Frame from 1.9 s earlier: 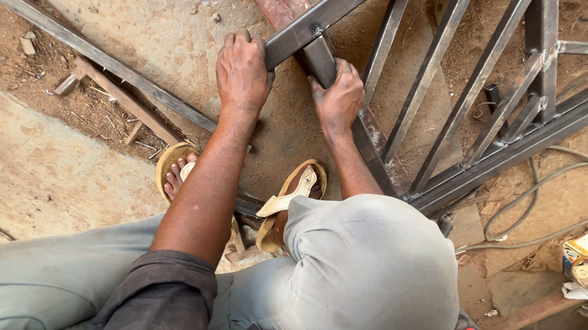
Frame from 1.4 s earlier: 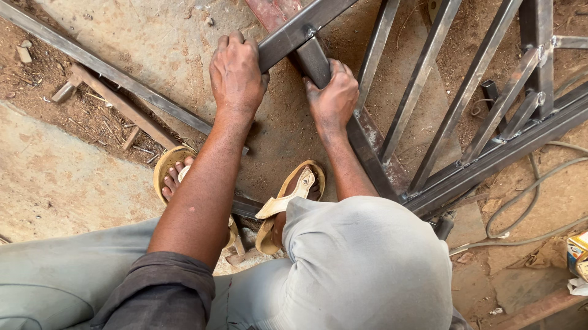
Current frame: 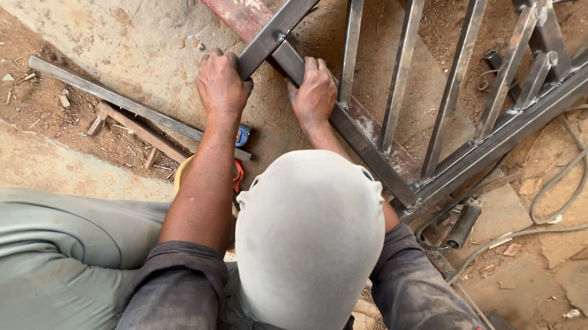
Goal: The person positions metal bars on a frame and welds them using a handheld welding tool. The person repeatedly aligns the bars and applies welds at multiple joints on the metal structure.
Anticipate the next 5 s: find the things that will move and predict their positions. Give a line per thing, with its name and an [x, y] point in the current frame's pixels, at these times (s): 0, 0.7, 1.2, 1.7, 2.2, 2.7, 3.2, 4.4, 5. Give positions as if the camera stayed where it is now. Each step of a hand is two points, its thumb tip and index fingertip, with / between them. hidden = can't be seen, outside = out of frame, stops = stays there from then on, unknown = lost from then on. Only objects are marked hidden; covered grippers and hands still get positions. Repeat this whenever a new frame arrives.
welded steel frame with diagonal bars: [423, 87] [423, 90] [421, 94] [372, 118] [363, 122] [365, 118] [416, 111] [410, 74] [410, 73]
welding electrode holder with rod: [463, 224] [463, 224] [463, 224] [463, 224] [463, 224] [463, 224] [483, 220] [370, 143] [373, 141]
right hand: [291, 81]/[310, 58] [293, 80]/[308, 59] [291, 83]/[311, 59] [303, 92]/[319, 67] [384, 191]/[405, 178] [391, 194]/[419, 182] [477, 214]/[493, 226] [345, 174]/[368, 143] [348, 171]/[369, 143]

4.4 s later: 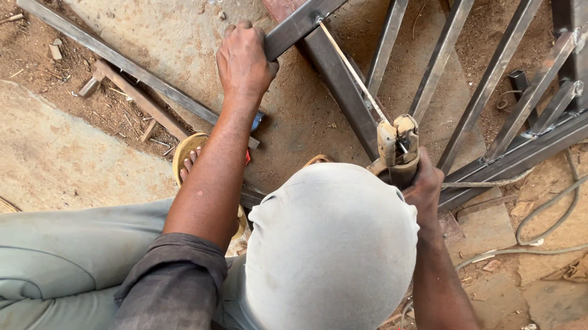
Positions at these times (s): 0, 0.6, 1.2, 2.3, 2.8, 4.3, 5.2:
right hand: [369, 180]/[396, 150] [372, 177]/[397, 150] [374, 173]/[397, 150] [374, 174]/[397, 151] [371, 171]/[397, 152] [372, 170]/[395, 148] [378, 170]/[401, 149]

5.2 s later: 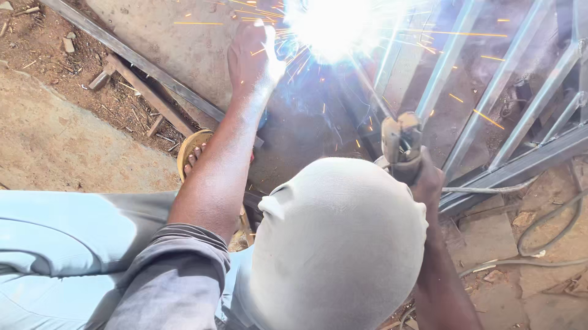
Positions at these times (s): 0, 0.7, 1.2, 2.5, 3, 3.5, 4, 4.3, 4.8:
welded steel frame with diagonal bars: [459, 87] [451, 84] [451, 79] outside stops
welding electrode holder with rod: [402, 148] [453, 153] [442, 143] outside outside hidden hidden hidden hidden
left hand: [279, 52]/[271, 42] [279, 62]/[268, 42] [278, 65]/[269, 43] [351, 79]/[323, 94] [372, 139]/[350, 135] unknown
right hand: [380, 170]/[404, 150] [407, 174]/[441, 153] [401, 166]/[440, 143] [521, 303]/[574, 329] outside unknown

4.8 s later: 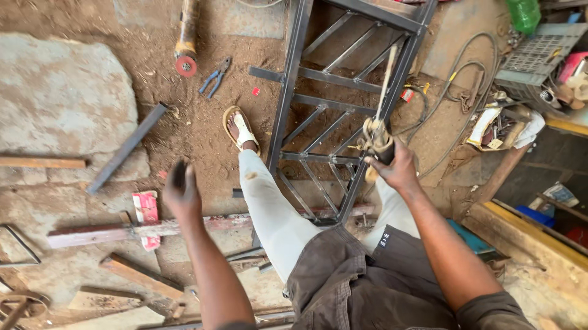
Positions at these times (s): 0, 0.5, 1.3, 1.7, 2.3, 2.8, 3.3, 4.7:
welding electrode holder with rod: [378, 142] [462, 73] [430, 56] [423, 45] stops
left hand: [189, 166]/[180, 159] [310, 98]/[296, 92] unknown
right hand: [367, 159]/[381, 140] [447, 86]/[469, 74] [428, 56]/[431, 51] [421, 40]/[433, 32] [322, 7]/outside [322, 7]/outside [320, 10]/outside [320, 13]/outside

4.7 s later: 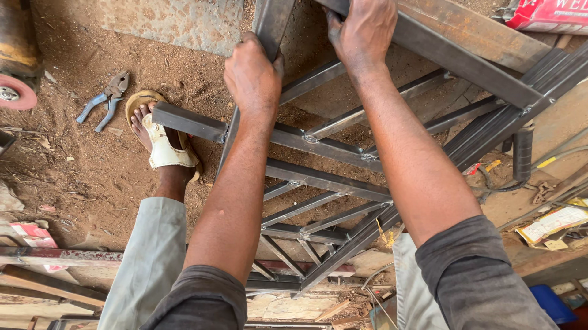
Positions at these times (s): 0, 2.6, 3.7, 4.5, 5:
welded steel frame with diagonal bars: [326, 172] [320, 175] [305, 171] [313, 171] [348, 176]
left hand: [273, 55]/[254, 48] [274, 63]/[246, 45] [266, 90]/[252, 86] [268, 97]/[241, 96] [251, 86]/[227, 74]

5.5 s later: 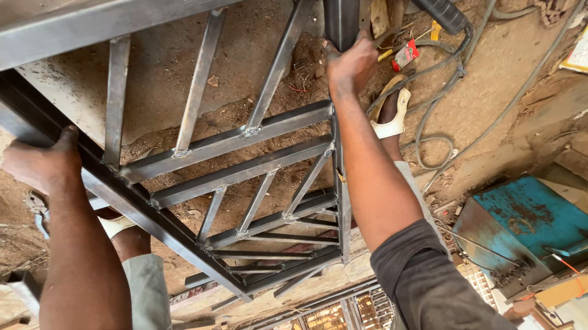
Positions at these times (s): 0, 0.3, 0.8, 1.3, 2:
welded steel frame with diagonal bars: [241, 160] [243, 161] [236, 164] [230, 167] [228, 169]
left hand: [72, 135]/[39, 142] [71, 135]/[40, 143] [77, 133]/[52, 141] [76, 129]/[54, 140] [76, 128]/[57, 136]
right hand: [335, 49]/[352, 38] [333, 50]/[355, 38] [330, 47]/[360, 39] [337, 37]/[362, 22] [342, 34]/[359, 21]

